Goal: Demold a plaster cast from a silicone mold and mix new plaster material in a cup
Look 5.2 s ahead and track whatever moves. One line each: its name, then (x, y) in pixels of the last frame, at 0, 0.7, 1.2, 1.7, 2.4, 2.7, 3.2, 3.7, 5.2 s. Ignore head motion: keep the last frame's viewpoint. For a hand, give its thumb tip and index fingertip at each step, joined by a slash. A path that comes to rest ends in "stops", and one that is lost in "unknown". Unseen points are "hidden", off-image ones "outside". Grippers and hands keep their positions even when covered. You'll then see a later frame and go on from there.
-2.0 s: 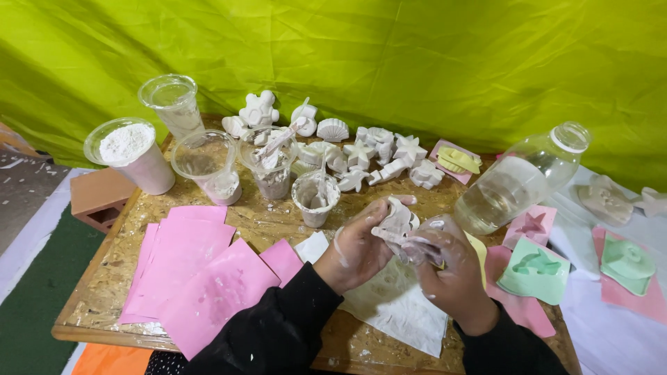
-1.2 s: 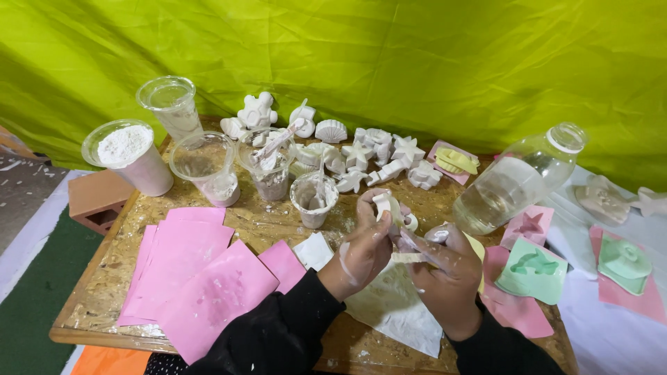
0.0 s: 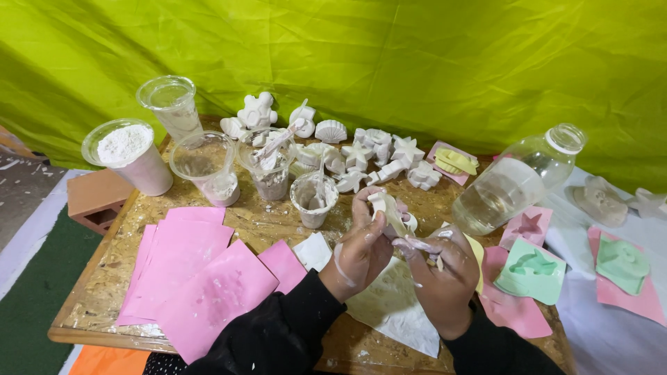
dolphin-shaped plaster cast: (393, 216) (393, 218) (391, 216) (393, 219) (403, 237) (405, 243) (407, 247) (403, 244) (398, 243)
wooden craft stick: (417, 245) (419, 246) (424, 243) (426, 238) (404, 248) (400, 267) (402, 257) (397, 260) (412, 243)
left hand: (381, 217)/(381, 194) (386, 220)/(383, 195) (375, 209)/(376, 192) (389, 217)/(387, 197) (395, 220)/(407, 214) (396, 228)/(412, 213) (400, 221)/(434, 222) (397, 219)/(433, 217) (393, 214)/(428, 211)
right hand: (404, 240)/(414, 241) (408, 246)/(416, 249) (412, 249)/(427, 232) (405, 245)/(421, 247) (415, 251)/(423, 248) (410, 269)/(418, 260) (416, 263)/(427, 243) (404, 268)/(413, 256) (420, 249)/(433, 253)

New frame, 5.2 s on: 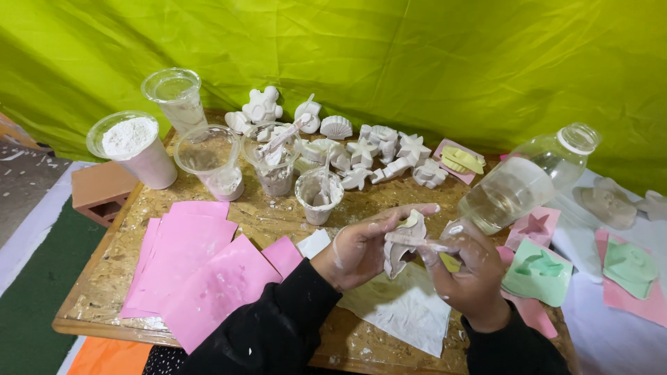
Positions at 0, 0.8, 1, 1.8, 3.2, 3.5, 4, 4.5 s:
dolphin-shaped plaster cast: (403, 242) (405, 241) (406, 240) (403, 247) (406, 246) (403, 242) (398, 232) (394, 223)
wooden craft stick: (417, 242) (398, 260) (406, 253) (427, 232) (422, 235) (420, 235) (403, 249) (398, 253)
left hand: (399, 213)/(435, 210) (400, 213)/(430, 215) (401, 225)/(430, 217) (401, 217)/(435, 218) (405, 219)/(439, 213) (396, 205)/(435, 208) (387, 200)/(426, 202) (377, 191)/(418, 190)
right hand: (425, 248)/(438, 252) (410, 265)/(415, 259) (417, 259)/(424, 256) (430, 240)/(444, 252) (427, 244)/(443, 246) (424, 245)/(442, 254) (409, 253)/(424, 258) (407, 259)/(417, 258)

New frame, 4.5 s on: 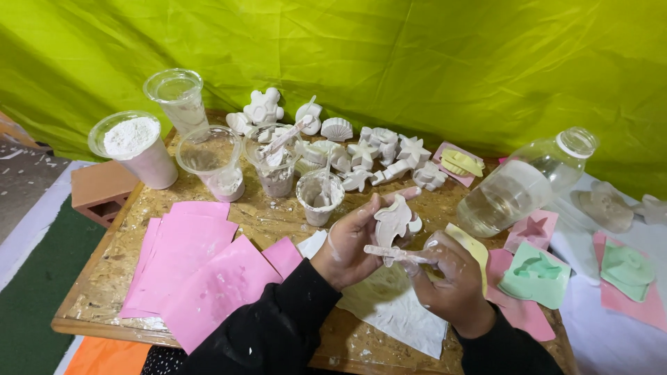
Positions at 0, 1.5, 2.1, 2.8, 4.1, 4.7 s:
dolphin-shaped plaster cast: (394, 225) (395, 226) (398, 234) (399, 233) (403, 241) (402, 244)
wooden craft stick: (397, 254) (387, 268) (396, 263) (395, 260) (408, 248) (426, 238)
left hand: (377, 193)/(417, 192) (377, 196)/(414, 196) (387, 203)/(426, 208) (386, 201)/(427, 205) (394, 209)/(433, 210) (396, 210)/(436, 213)
right hand: (406, 260)/(416, 259) (400, 277)/(408, 263) (407, 275)/(415, 261) (406, 270)/(415, 261) (414, 254)/(433, 262) (429, 245)/(447, 247)

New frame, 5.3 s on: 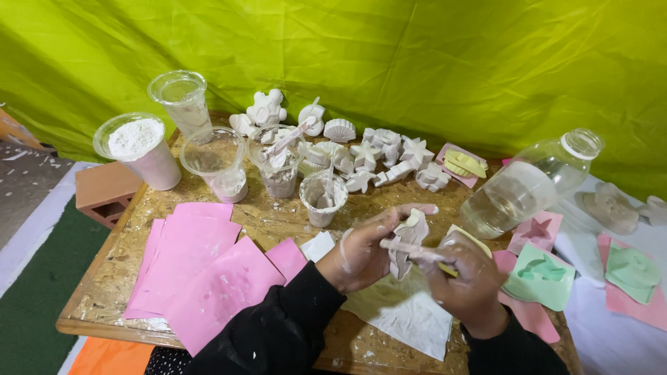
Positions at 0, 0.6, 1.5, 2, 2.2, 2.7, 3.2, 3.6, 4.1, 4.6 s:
dolphin-shaped plaster cast: (407, 240) (409, 246) (398, 223) (392, 222) (396, 224) (395, 219) (433, 207) (418, 233) (426, 231) (437, 209)
wooden craft stick: (413, 250) (405, 260) (404, 300) stops
left hand: (398, 211)/(433, 211) (403, 213)/(439, 219) (389, 203)/(399, 189) (374, 192)/(386, 188) (379, 200)/(383, 198) (373, 195)/(377, 200) (406, 216)/(414, 197) (411, 217)/(418, 218) (416, 224)/(429, 201) (375, 199)/(394, 200)
right hand: (422, 256)/(429, 256) (418, 270)/(426, 257) (426, 250)/(434, 223) (409, 259)/(409, 232) (403, 266)/(432, 227) (410, 250)/(408, 230) (462, 225)/(475, 210) (407, 254)/(405, 228) (414, 249)/(416, 225) (428, 217)/(443, 194)

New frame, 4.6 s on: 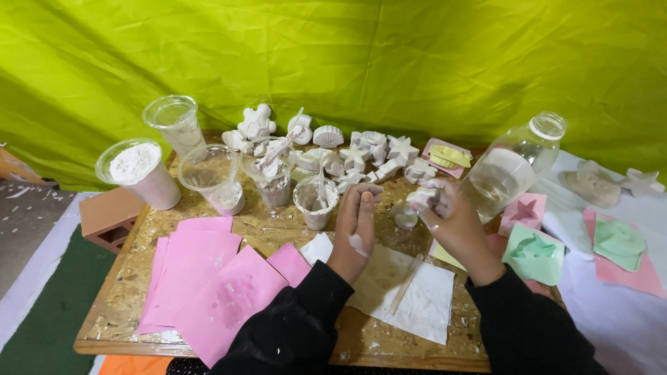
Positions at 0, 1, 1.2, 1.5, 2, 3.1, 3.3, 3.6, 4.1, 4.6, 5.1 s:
dolphin-shaped plaster cast: (423, 198) (412, 182) (410, 185) stops
yellow silicone mold: (445, 254) (445, 254) (445, 254) (445, 254) (445, 254) (451, 246) (445, 251) (406, 273) (372, 294) stops
pink paper sheet: (502, 255) (502, 255) (502, 255) (502, 255) (502, 255) (502, 255) (502, 255) (502, 255) (502, 255) (503, 290) (499, 309)
left hand: (362, 194)/(380, 193) (418, 257)/(414, 253) (419, 259)/(409, 254) (419, 258)/(409, 253) (411, 253)/(409, 250) (418, 225)/(429, 236) (421, 225)/(432, 237) (372, 254)/(380, 240) (338, 284)/(345, 264) stops
right hand: (416, 207)/(429, 185) (420, 190)/(428, 172) (416, 194)/(425, 173) (417, 196)/(419, 180) (446, 207)/(444, 188) (473, 266)/(484, 249) (467, 272)/(480, 256) (426, 299)/(440, 274) (480, 292)/(491, 271) (502, 291)/(497, 281) (524, 290)/(525, 280)

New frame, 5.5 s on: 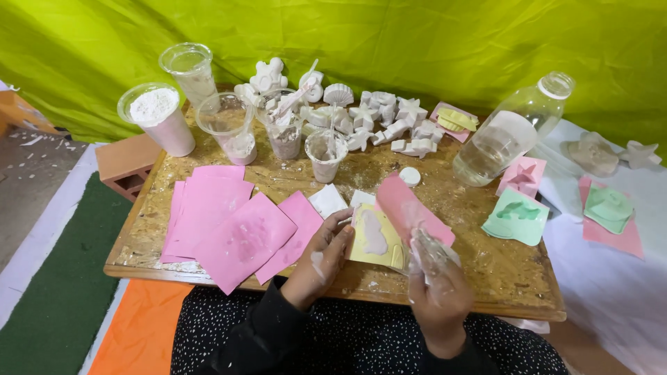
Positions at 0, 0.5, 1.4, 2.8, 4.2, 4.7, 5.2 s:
yellow silicone mold: (377, 237) (355, 252) (358, 247) (379, 199) (518, 161) (615, 205) hidden
pink paper sheet: (413, 211) (373, 221) (372, 211) (374, 189) (506, 168) (609, 218) hidden
left hand: (348, 228)/(355, 211) (347, 225)/(353, 211) (345, 224)/(351, 208) (266, 255)/(283, 239) (234, 249)/(250, 238) (312, 215)/(327, 211) (306, 191)/(289, 164)
right hand: (413, 257)/(418, 255) (361, 269)/(363, 246) (377, 259)/(369, 229) (401, 210)/(399, 197) (535, 174)/(544, 164) (506, 188)/(523, 172) (376, 248)/(374, 228)

